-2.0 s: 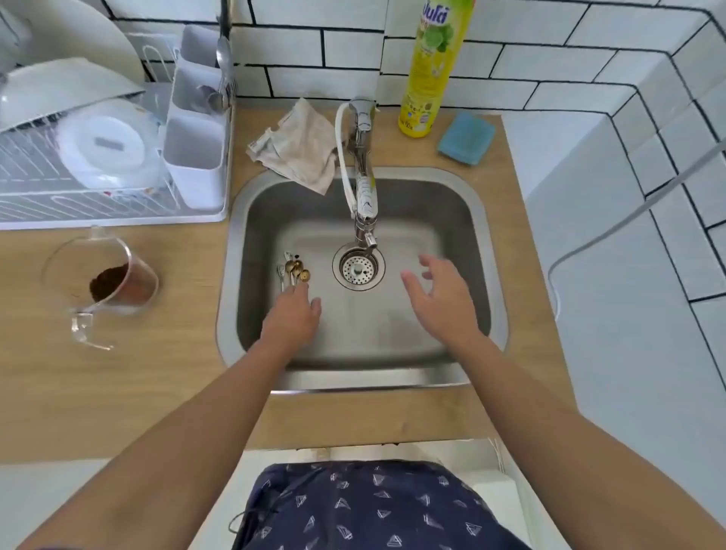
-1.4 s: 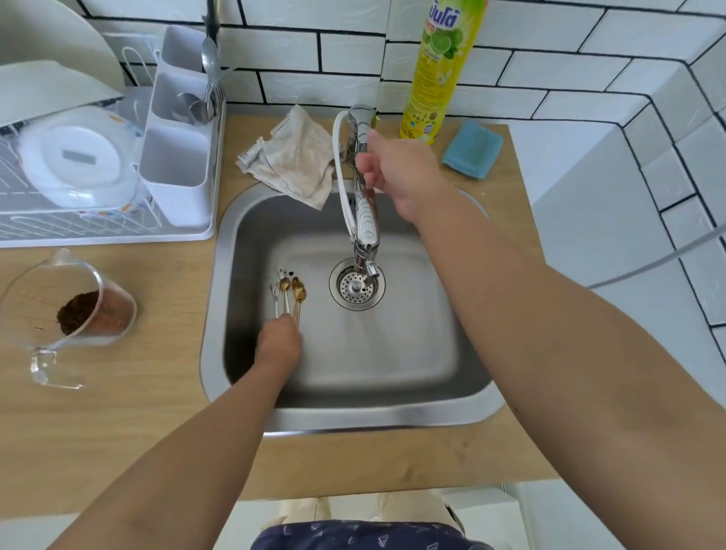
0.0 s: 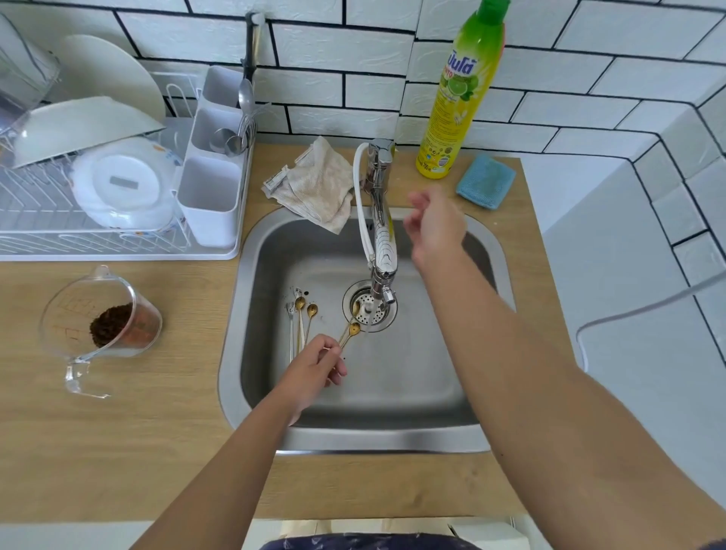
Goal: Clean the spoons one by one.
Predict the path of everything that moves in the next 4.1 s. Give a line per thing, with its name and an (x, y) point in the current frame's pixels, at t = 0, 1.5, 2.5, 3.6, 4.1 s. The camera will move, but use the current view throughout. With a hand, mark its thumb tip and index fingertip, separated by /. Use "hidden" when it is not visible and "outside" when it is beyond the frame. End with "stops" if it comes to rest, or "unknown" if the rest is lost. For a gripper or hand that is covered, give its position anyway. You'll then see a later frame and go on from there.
small gold spoon with flower end: (347, 330) (356, 342) (355, 344) (357, 360) (357, 358)
left hand: (336, 348)/(342, 356) (350, 358)/(356, 365) (354, 346)/(353, 368) (361, 352)/(360, 377) (361, 352)/(363, 373)
right hand: (424, 194)/(416, 196) (367, 318)/(358, 317) (357, 325)/(356, 316) (366, 318)/(360, 319) (366, 319)/(357, 321)

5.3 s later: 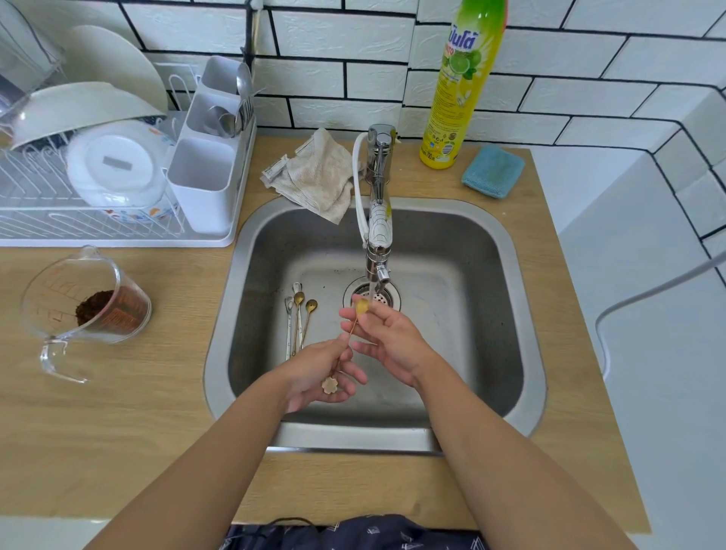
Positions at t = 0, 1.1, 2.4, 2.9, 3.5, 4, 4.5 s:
small gold spoon with flower end: (346, 345) (351, 350) (354, 351) (374, 312) (397, 307) (405, 306) (380, 313)
left hand: (349, 330)/(347, 359) (350, 348)/(351, 370) (357, 351)/(363, 368) (351, 332)/(356, 335) (374, 298)/(382, 314) (389, 305)/(391, 309) (357, 337)/(362, 347)
right hand: (360, 315)/(353, 296) (369, 316)/(359, 313) (369, 314)/(353, 318) (395, 292)/(390, 306) (436, 293)/(425, 306) (439, 292)/(430, 305) (389, 298)/(381, 304)

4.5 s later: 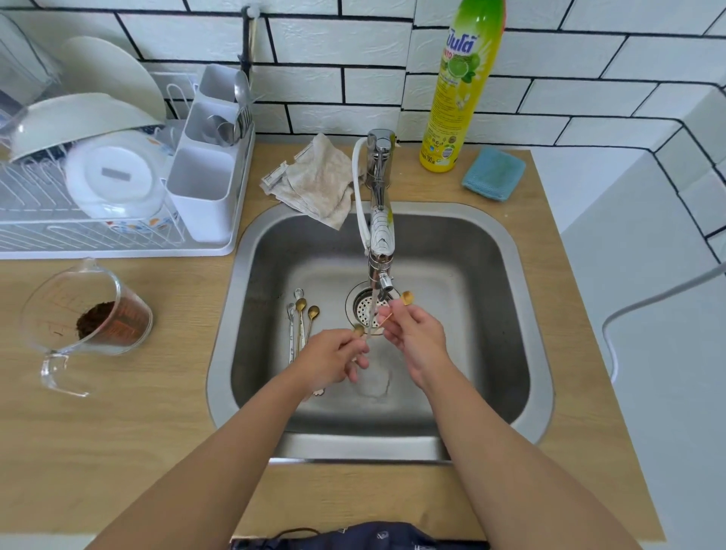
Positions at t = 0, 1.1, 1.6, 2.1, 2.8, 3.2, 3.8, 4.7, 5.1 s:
small gold spoon with flower end: (383, 319) (367, 329) (363, 340) (355, 343) (363, 340) (396, 315) (402, 314) (360, 342) (355, 344)
left hand: (361, 343)/(366, 353) (352, 349)/(358, 359) (350, 355)/(352, 369) (352, 352)/(349, 375) (354, 348)/(362, 360) (379, 321)/(386, 333) (367, 333)/(371, 341) (357, 342)/(364, 357) (358, 340)/(358, 352)
right hand: (393, 303)/(384, 309) (366, 319)/(366, 315) (371, 318)/(375, 304) (379, 309)/(364, 312) (377, 312)/(368, 314) (413, 299)/(417, 296) (427, 298)/(429, 296) (367, 319)/(364, 323) (370, 314)/(360, 313)

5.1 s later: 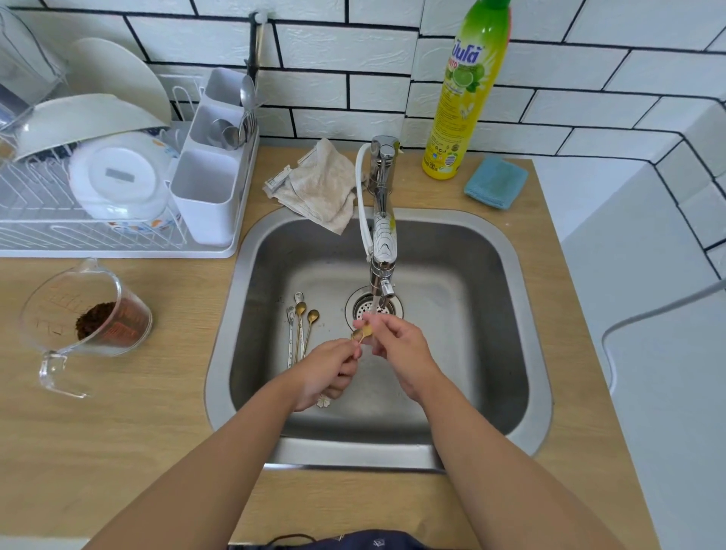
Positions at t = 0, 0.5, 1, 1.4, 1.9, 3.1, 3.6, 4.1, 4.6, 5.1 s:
small gold spoon with flower end: (354, 349) (355, 348) (358, 346) (370, 331) (400, 320) (415, 326) (418, 333) (409, 334) (397, 335) (397, 331)
small gold spoon with flower end: (344, 366) (340, 366) (338, 365) hidden hidden (338, 363) (337, 360) (357, 362) stops
left hand: (358, 346)/(357, 357) (360, 343)/(362, 355) (359, 343)/(364, 359) (379, 325)/(381, 340) (378, 323)/(388, 327) (372, 347)/(365, 355) (343, 357)/(337, 347) (362, 352)/(363, 355) (363, 352)/(366, 354) (364, 344)/(369, 351)
right hand: (370, 319)/(360, 318) (363, 326)/(361, 319) (382, 313)/(372, 313) (379, 316)/(384, 307) (415, 303)/(420, 308) (422, 297)/(402, 303) (415, 302)/(404, 304) (389, 307)/(390, 309) (368, 323)/(371, 315) (373, 314)/(369, 312)

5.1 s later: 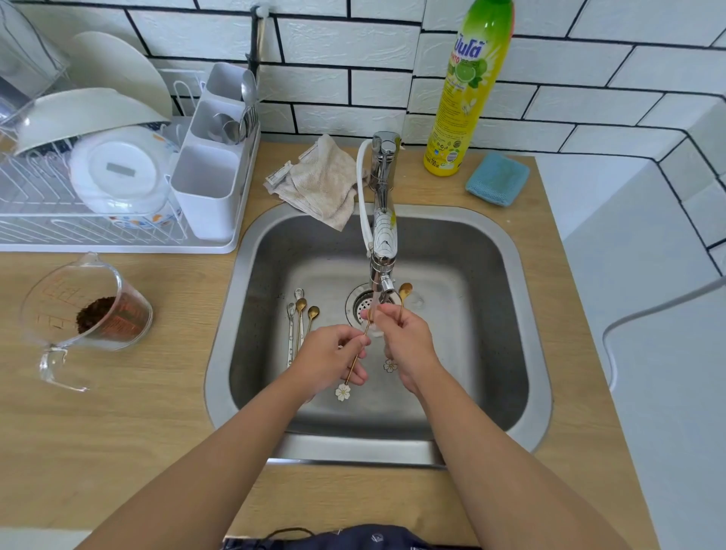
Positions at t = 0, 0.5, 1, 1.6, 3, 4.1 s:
small gold spoon with flower end: (397, 328) (393, 333) (396, 329) (394, 332) (427, 310) (394, 327)
small gold spoon with flower end: (357, 355) (349, 355) (353, 358) (348, 350) (379, 317) (345, 336)
left hand: (364, 340)/(369, 347) (358, 339)/(367, 352) (359, 346)/(365, 350) (354, 337)/(360, 343) (378, 317)/(373, 340) (351, 325)/(338, 353)
right hand: (373, 311)/(369, 309) (366, 317)/(366, 306) (370, 307)/(364, 317) (365, 314)/(362, 310) (407, 289)/(401, 294) (373, 307)/(362, 310)

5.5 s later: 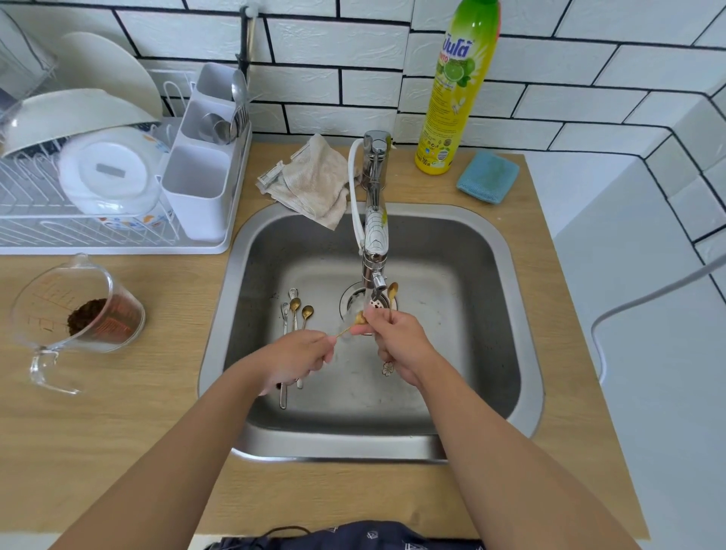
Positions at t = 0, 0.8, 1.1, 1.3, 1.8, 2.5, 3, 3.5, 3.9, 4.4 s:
small gold spoon with flower end: (389, 329) (384, 335) (434, 307) (449, 303) (403, 316) (376, 333) (387, 329) (453, 314) (441, 312) (388, 331)
small gold spoon with flower end: (335, 341) (337, 343) (381, 308) (398, 304) (365, 319) (332, 337) (338, 338) (403, 311) (394, 321) (345, 351)
left hand: (333, 336)/(327, 360) (333, 343)/(337, 360) (369, 312)/(377, 321) (375, 300)/(387, 304) (354, 321)/(358, 337) (325, 339)/(314, 356) (334, 340)/(334, 364) (376, 305)/(386, 319) (364, 343)/(372, 340) (331, 383)/(331, 382)
right hand: (365, 305)/(358, 317) (361, 316)/(355, 324) (414, 287)/(408, 292) (433, 283)/(426, 287) (383, 297)/(383, 293) (359, 305)/(343, 310) (361, 308)/(360, 307) (435, 287)/(434, 290) (421, 283)/(428, 297) (372, 302)/(361, 314)

